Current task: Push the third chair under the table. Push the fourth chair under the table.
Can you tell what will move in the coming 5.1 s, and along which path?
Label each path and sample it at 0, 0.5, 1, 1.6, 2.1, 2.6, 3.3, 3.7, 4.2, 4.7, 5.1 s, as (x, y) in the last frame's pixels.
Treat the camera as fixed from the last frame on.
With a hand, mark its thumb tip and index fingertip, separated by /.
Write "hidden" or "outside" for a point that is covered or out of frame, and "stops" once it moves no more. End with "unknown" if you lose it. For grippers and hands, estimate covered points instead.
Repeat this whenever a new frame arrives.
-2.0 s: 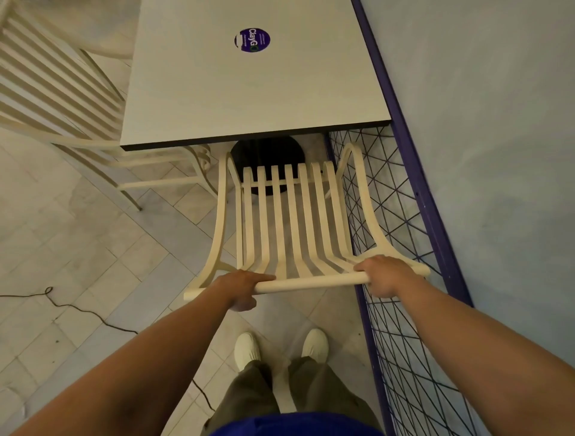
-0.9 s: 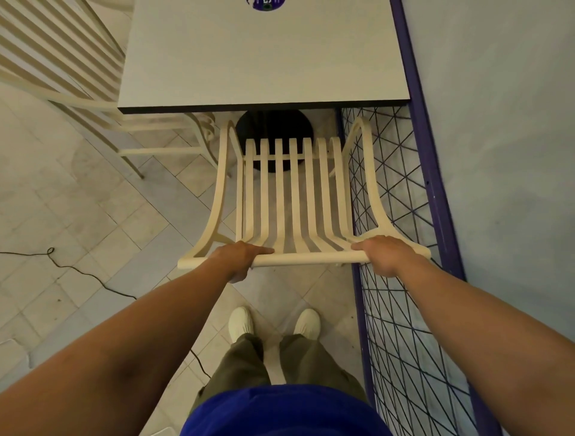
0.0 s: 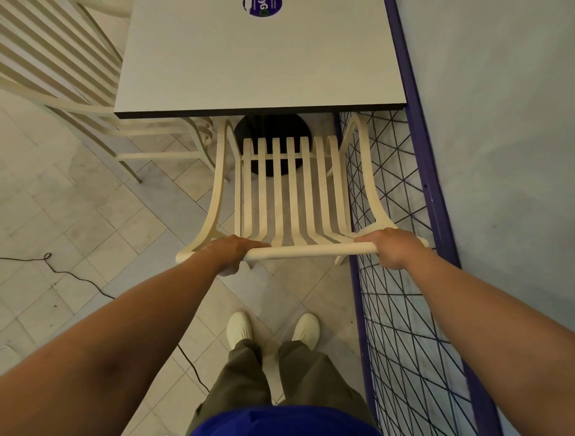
cream slatted armchair: (293, 198) (294, 204) (293, 192) (293, 201) (293, 197) (294, 193) (294, 196) (294, 196) (300, 186) stops
left hand: (237, 265)/(267, 241) (236, 271)/(264, 245) (237, 254)/(263, 230) (235, 268)/(260, 248) (236, 265)/(259, 244) (237, 262)/(262, 239) (235, 264)/(260, 242) (233, 265)/(259, 238) (274, 274)/(272, 241) (224, 319)/(215, 286) (136, 340)/(144, 316)
right hand: (382, 256)/(352, 239) (383, 261)/(354, 243) (386, 242)/(354, 230) (388, 252)/(356, 245) (386, 252)/(354, 242) (383, 250)/(358, 240) (383, 253)/(356, 245) (384, 256)/(357, 248) (309, 267)/(309, 240) (224, 318)/(231, 288) (156, 325)/(173, 299)

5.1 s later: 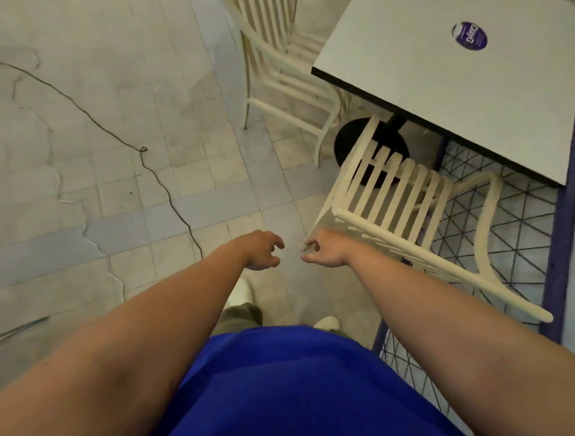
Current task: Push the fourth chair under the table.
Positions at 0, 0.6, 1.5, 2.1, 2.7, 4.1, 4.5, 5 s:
cream slatted armchair: (286, 56) (286, 56) (286, 56) (286, 56) (286, 56) (314, 59) (315, 67) (317, 73)
left hand: (279, 258)/(283, 243) (193, 158)/(202, 153) outside outside outside outside stops
right hand: (300, 255)/(308, 242) (221, 151)/(231, 146) outside/(165, 2) outside outside outside outside outside

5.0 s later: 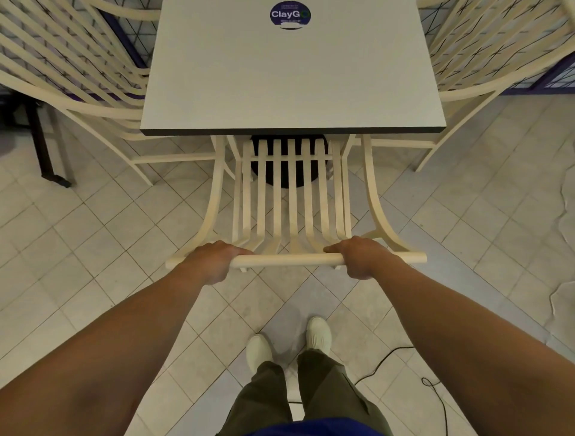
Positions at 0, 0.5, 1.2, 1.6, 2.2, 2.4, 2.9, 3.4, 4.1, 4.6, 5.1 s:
cream slatted armchair: (291, 206) (291, 206) (127, 121) stops
cream slatted armchair: (97, 92) (97, 92) (97, 92) (97, 92) (97, 92) (97, 92) (97, 92) (97, 92) (97, 92) (97, 92) (90, 49)
left hand: (219, 261)/(256, 252) (239, 271)/(251, 242) (272, 350)/(266, 315) (268, 371)/(267, 345) (160, 415)/(166, 389) outside/(94, 417) outside outside outside outside outside
right hand: (349, 267)/(323, 247) (337, 270)/(325, 246) (297, 331)/(297, 301) (295, 352)/(297, 322) (192, 387)/(202, 352) (118, 407)/(137, 369) outside/(12, 316) outside outside outside outside/(9, 18)

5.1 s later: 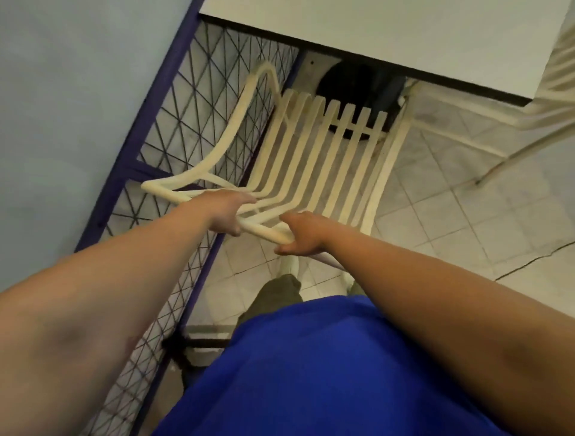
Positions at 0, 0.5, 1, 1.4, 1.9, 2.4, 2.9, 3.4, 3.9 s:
cream slatted armchair: (301, 175) (291, 174) (283, 174) (277, 171) (275, 159) (274, 149) (272, 145) (268, 143) (258, 141)
left hand: (241, 234)/(257, 198) (205, 219)/(237, 203) (190, 207)/(228, 202) (183, 199)/(223, 196) (182, 185)/(223, 183) (190, 181)/(224, 175) (191, 178)/(227, 173) (189, 179)/(226, 173) (206, 196)/(224, 168)
right hand: (277, 249)/(282, 221) (286, 254)/(274, 218) (279, 255)/(263, 219) (271, 250)/(256, 214) (269, 235)/(253, 200) (271, 223)/(254, 192) (277, 222)/(260, 189) (274, 221)/(257, 190) (245, 208)/(255, 181)

